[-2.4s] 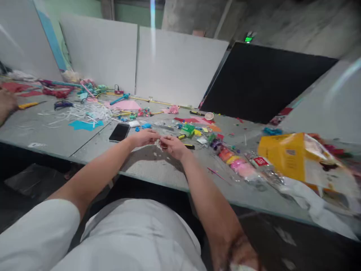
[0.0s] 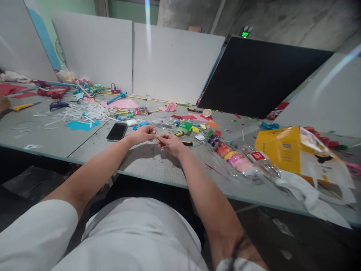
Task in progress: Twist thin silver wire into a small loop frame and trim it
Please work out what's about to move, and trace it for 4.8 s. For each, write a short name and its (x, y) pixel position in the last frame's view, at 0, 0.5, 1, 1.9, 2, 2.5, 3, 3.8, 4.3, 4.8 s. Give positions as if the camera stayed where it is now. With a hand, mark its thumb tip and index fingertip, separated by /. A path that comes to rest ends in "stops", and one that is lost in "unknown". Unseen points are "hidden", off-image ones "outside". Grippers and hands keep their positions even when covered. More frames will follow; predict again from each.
left hand: (159, 137)/(152, 134) (160, 137)/(157, 134) (159, 129)/(156, 134) (160, 135)/(156, 136) (160, 135)/(156, 136) (159, 132)/(155, 133) (159, 133)/(156, 133) (157, 136)/(154, 136) (159, 134)/(154, 134) (159, 138)/(155, 137)
right hand: (156, 137)/(158, 140) (156, 137)/(159, 140) (159, 135)/(162, 137) (158, 133)/(163, 135) (159, 132)/(161, 136) (160, 135)/(158, 132) (160, 133)/(161, 131) (157, 137)/(159, 137) stops

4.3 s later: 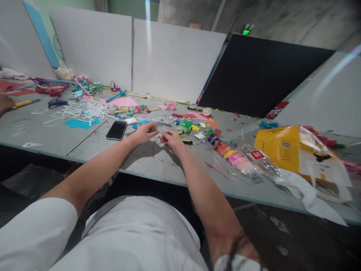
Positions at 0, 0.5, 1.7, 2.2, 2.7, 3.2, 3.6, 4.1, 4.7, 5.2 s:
left hand: (159, 132)/(154, 132) (159, 136)/(155, 135) (161, 135)/(160, 136) (161, 136)/(158, 136) (156, 134)/(155, 135) (160, 134)/(156, 137) (160, 137)/(157, 138) (160, 137)/(157, 139) (157, 138)/(155, 138) (160, 134)/(155, 135)
right hand: (158, 130)/(162, 136) (156, 134)/(160, 138) (160, 129)/(163, 135) (160, 132)/(162, 135) (158, 133)/(161, 132) (159, 133)/(162, 131) (159, 136)/(161, 133) (157, 138)/(160, 135) (159, 139)/(159, 139) (159, 133)/(159, 133)

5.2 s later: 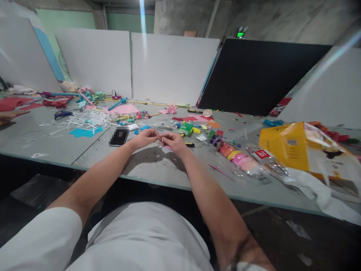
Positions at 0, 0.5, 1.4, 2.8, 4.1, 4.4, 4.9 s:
right hand: (160, 137)/(160, 138) (158, 139)/(161, 140) (161, 139)/(165, 141) (160, 141)/(164, 143) (160, 142)/(158, 143) (161, 139)/(160, 140) (161, 140)/(159, 137)

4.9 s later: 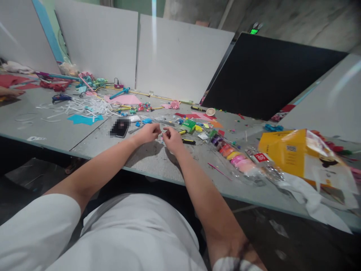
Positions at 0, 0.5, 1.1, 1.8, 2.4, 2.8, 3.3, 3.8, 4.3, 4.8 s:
small twisted silver wire frame: (162, 132) (161, 134) (161, 126) (160, 128) (159, 125) (161, 127) (161, 126) (159, 124) (162, 125) (164, 129)
left hand: (158, 133)/(156, 134) (162, 134)/(155, 135) (163, 126)/(157, 130) (159, 129)/(154, 132) (158, 125)/(155, 129) (160, 126)/(155, 131) (161, 125)/(157, 130) (161, 123)/(154, 128) (165, 124)/(159, 129) (167, 128)/(161, 133)
right hand: (162, 134)/(161, 131) (160, 132)/(165, 139) (166, 123)/(166, 131) (162, 134)/(163, 130) (161, 128)/(162, 124) (164, 126)/(165, 122) (175, 123)/(172, 123) (176, 119)/(175, 120) (173, 116)/(177, 114) (171, 119)/(176, 119)

